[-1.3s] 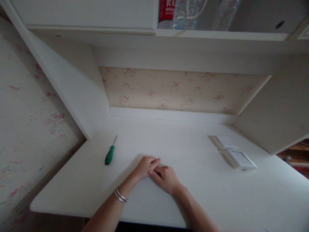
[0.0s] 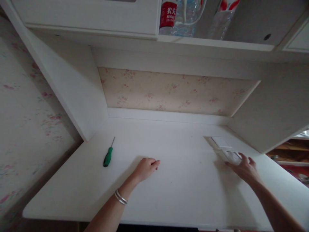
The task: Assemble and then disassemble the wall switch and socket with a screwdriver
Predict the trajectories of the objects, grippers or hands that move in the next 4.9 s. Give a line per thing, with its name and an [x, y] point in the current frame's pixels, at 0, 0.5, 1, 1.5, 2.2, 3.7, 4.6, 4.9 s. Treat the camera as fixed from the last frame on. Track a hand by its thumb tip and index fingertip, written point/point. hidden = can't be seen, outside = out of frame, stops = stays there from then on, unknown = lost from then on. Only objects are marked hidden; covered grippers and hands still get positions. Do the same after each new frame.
green-handled screwdriver: [109, 155] [109, 155] [109, 155] [109, 155] [109, 155] [110, 156] [185, 148] [183, 129]
wall socket with black inner frame: [234, 158] [207, 154] [162, 147] [159, 147] [163, 147] stops
white socket cover frame: [234, 157] [207, 152] [162, 145] [159, 146] [159, 145] [120, 123] stops
left hand: [159, 161]/[156, 171] [159, 161]/[156, 170] [156, 158]/[155, 150] [156, 159]/[156, 147] [151, 150]/[148, 145] [116, 151]/[109, 153] [156, 143]/[155, 141] unknown
right hand: [226, 159]/[239, 153] [203, 158]/[215, 151] [160, 153]/[167, 142] [159, 157]/[164, 147] [164, 155]/[164, 147] [167, 151]/[166, 146] [177, 148]/[179, 144] [184, 122]/[182, 122]

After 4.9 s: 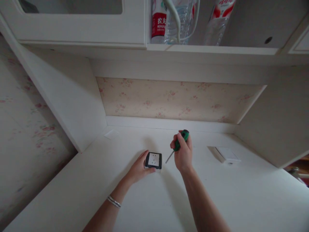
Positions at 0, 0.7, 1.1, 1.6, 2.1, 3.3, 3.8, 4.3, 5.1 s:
green-handled screwdriver: [179, 144] [174, 145] [171, 146] [167, 145] [167, 146] [165, 144] [167, 143] [165, 144] [166, 148]
right hand: [181, 134]/[180, 134] [180, 133]/[174, 138] [177, 135]/[171, 140] [171, 134]/[168, 136] [168, 133]/[167, 139] [163, 138]/[163, 130] [164, 139]/[166, 132] [164, 141]/[162, 134] [166, 140]/[164, 134]

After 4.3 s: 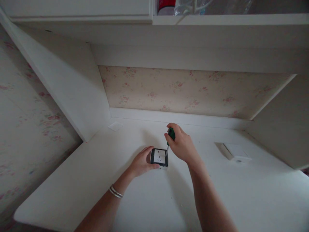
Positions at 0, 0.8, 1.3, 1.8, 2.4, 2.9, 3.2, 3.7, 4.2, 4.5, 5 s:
right hand: [168, 135]/[167, 127] [170, 133]/[169, 127] [170, 132]/[171, 126] [171, 132]/[173, 127] [171, 131]/[173, 129] [173, 130]/[175, 126] [173, 130]/[172, 122] [173, 130]/[173, 123] [173, 133]/[170, 127] [173, 131]/[171, 126] [174, 133]/[173, 126]

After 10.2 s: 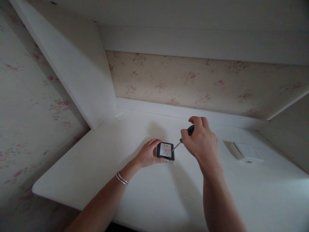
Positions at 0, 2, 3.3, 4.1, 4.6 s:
green-handled screwdriver: [185, 136] [166, 132] [159, 130] [157, 131] [159, 130]
right hand: [186, 128]/[189, 121] [163, 130]/[169, 122] [153, 124]/[160, 120] [151, 127]/[156, 124] [153, 133]/[155, 129]

